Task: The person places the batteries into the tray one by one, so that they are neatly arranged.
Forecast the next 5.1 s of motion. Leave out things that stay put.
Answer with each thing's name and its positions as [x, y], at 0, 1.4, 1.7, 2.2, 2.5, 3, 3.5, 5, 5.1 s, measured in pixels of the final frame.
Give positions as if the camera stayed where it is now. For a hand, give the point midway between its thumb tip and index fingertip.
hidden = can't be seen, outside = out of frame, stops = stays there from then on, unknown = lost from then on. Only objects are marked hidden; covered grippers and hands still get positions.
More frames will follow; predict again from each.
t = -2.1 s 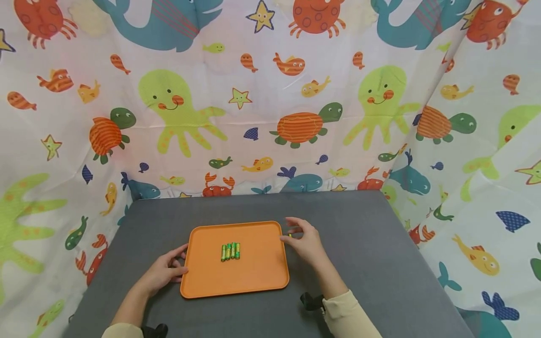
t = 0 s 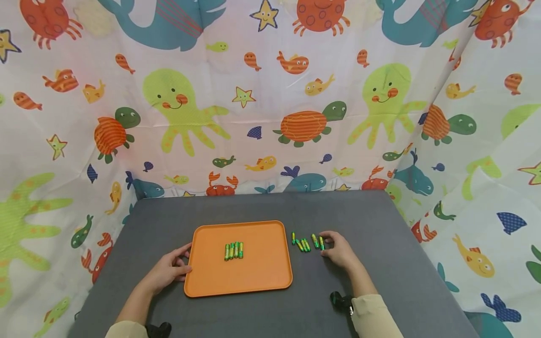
green and yellow battery: [321, 243] [308, 233] [299, 233] [283, 234] [274, 233] [258, 241] [249, 248] stops
right hand: [322, 242] [308, 232] [298, 232] [284, 233] [275, 233] [260, 240] [250, 248] stops

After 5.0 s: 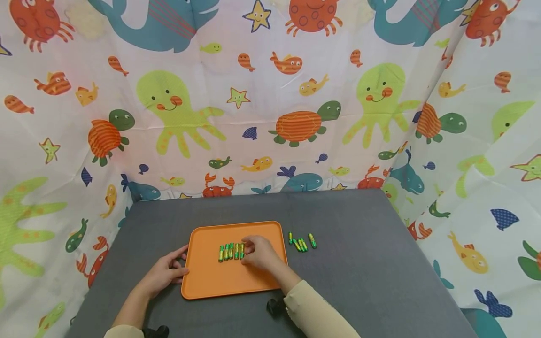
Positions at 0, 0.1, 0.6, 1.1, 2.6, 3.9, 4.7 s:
green and yellow battery: [312, 240] [312, 240] [312, 240] [312, 240] [312, 240] [313, 233] [285, 231]
right hand: [244, 249] [244, 249] [254, 244] [270, 233] [313, 240] [312, 231] [285, 231]

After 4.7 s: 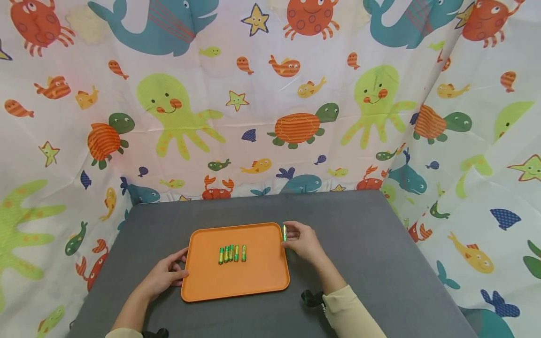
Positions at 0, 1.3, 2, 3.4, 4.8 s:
green and yellow battery: [285, 233] [254, 245] [247, 252] stops
right hand: [284, 233] [255, 244] [247, 251] [249, 250] [293, 227]

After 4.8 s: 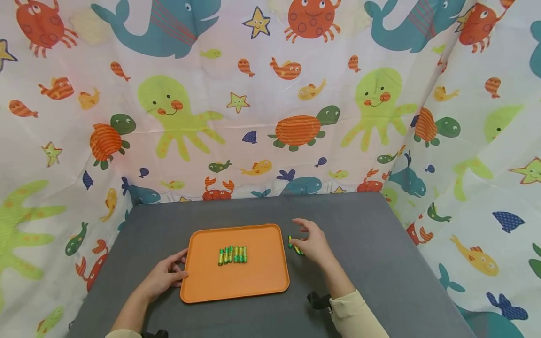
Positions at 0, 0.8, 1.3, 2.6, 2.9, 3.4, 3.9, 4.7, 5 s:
green and yellow battery: [303, 248] [303, 248] [304, 248] [305, 238] [298, 237] [285, 234] [272, 233] [251, 249] [249, 253]
right hand: [293, 229] [308, 244] [304, 248] [305, 238] [297, 236] [285, 234] [271, 234] [251, 250] [249, 253]

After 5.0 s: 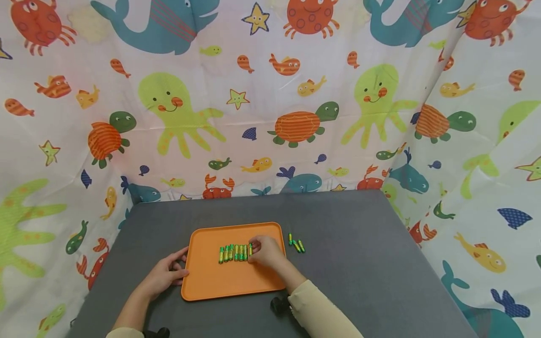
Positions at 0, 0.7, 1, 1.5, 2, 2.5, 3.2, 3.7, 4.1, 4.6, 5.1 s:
green and yellow battery: [301, 246] [301, 246] [301, 246] [301, 246] [301, 246] [301, 246] [301, 246] [301, 245] [306, 240] [299, 236] [285, 236]
right hand: [250, 250] [250, 249] [251, 249] [256, 243] [267, 232] [286, 229] [304, 241] [302, 245] [306, 241] [299, 235] [284, 235]

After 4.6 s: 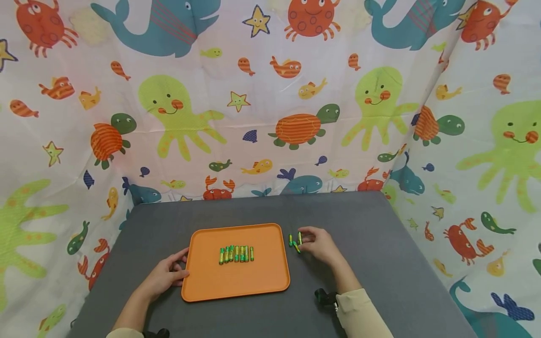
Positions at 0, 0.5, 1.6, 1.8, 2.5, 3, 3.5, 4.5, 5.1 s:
green and yellow battery: [299, 238] [286, 239] [256, 249] [254, 252] stops
right hand: [300, 237] [285, 238] [257, 249] [255, 251] [253, 250] [260, 241] [279, 234] [297, 247] [298, 248]

